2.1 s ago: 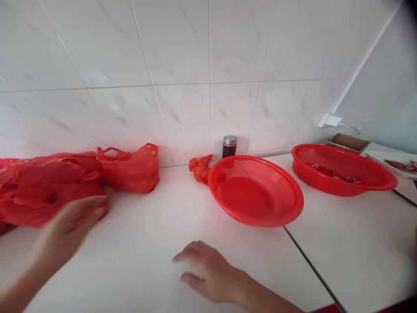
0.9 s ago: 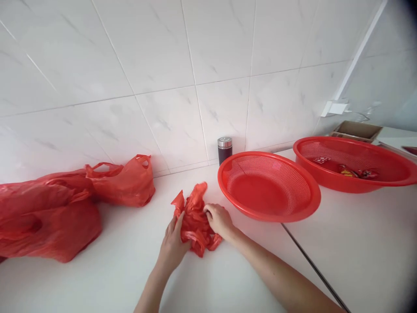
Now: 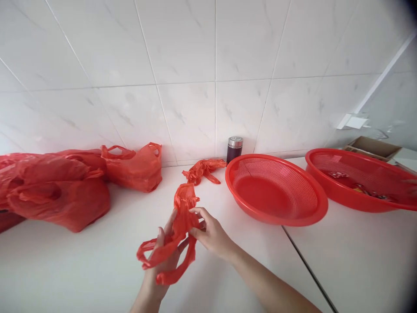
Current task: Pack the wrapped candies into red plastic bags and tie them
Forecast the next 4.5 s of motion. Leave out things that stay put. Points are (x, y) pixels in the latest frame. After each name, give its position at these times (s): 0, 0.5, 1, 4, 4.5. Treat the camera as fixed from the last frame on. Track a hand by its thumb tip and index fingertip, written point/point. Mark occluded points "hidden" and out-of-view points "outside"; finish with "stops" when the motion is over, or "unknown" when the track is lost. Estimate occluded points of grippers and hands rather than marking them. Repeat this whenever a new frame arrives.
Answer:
red plastic bag: (176, 233) (202, 248) (187, 267) (230, 264) (232, 264)
left hand: (161, 224)/(175, 209) (154, 275)/(149, 247) (154, 259)/(156, 251) (194, 265)/(190, 241) (198, 267)/(194, 233)
right hand: (192, 226)/(190, 212) (231, 212)/(230, 213) (231, 222)/(229, 221) unknown

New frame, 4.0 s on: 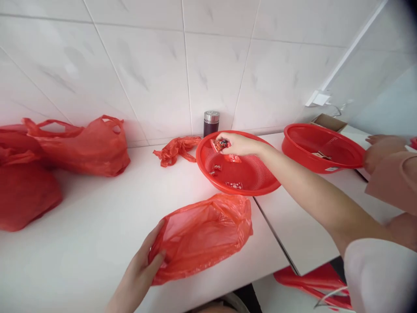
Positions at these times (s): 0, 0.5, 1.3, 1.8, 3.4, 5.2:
red plastic bag: (202, 237) (203, 236) (207, 232) (207, 232) (194, 243) (151, 239)
handful of wrapped candies: hidden (205, 229) (205, 229) (205, 229) (204, 233) (143, 268)
handful of wrapped candies: (216, 170) (216, 170) (215, 168) (220, 160) (207, 221) (173, 233)
left hand: (164, 244)/(162, 222) (170, 245)/(165, 214) (167, 260)/(150, 231) (165, 256)/(152, 241) (134, 263)/(139, 258) unknown

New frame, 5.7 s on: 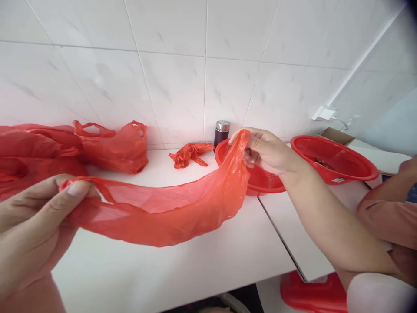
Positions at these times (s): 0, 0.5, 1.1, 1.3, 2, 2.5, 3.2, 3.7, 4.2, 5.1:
red plastic bag: (169, 211) (182, 209) (179, 210) (178, 211) (190, 213) (180, 212) (185, 202) (181, 209) (187, 206) (195, 217)
right hand: (242, 133)/(236, 146) (198, 160)/(193, 167) (195, 178)/(196, 176) (189, 189)/(181, 178) (195, 182)/(190, 183) (200, 187)/(196, 185) (201, 183)/(199, 180) (187, 198)/(192, 188) (189, 195)/(191, 185) (202, 177)/(201, 183)

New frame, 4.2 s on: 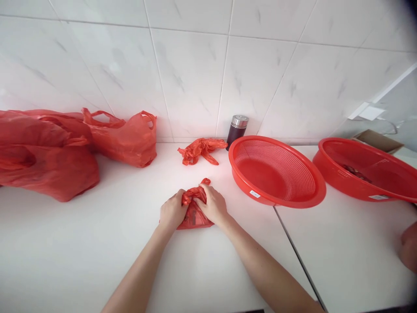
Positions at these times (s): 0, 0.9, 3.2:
red plastic bag: (194, 210) (204, 229) outside
left hand: (188, 199)/(188, 200) (185, 244)/(198, 228) (156, 181)/(155, 174)
right hand: (197, 197)/(200, 186) (213, 180)/(212, 186) (243, 270)/(237, 260)

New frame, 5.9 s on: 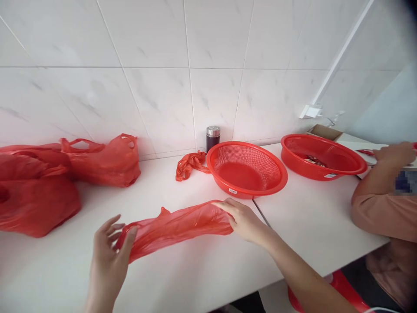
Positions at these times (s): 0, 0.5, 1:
red plastic bag: (176, 228) (188, 227) (202, 248)
left hand: (136, 228)/(123, 217) (153, 225)/(162, 214) (175, 244)/(190, 227)
right hand: (233, 215)/(212, 202) (226, 234)/(206, 245) (238, 235)/(221, 230)

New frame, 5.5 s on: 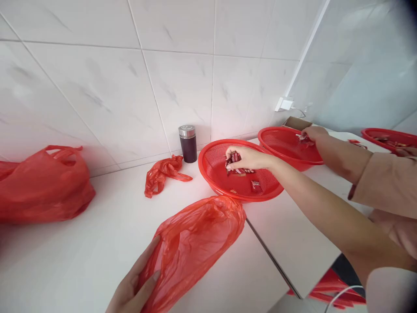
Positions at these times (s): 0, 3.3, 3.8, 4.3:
red plastic bag: (194, 246) hidden hidden (186, 251)
handful of wrapped candies: (235, 163) (186, 244) stops
handful of wrapped candies: (255, 185) (255, 185) (252, 181) (231, 173)
right hand: (228, 169)/(227, 164) (240, 172)/(232, 167) (248, 186)/(240, 174) (230, 183)/(224, 173)

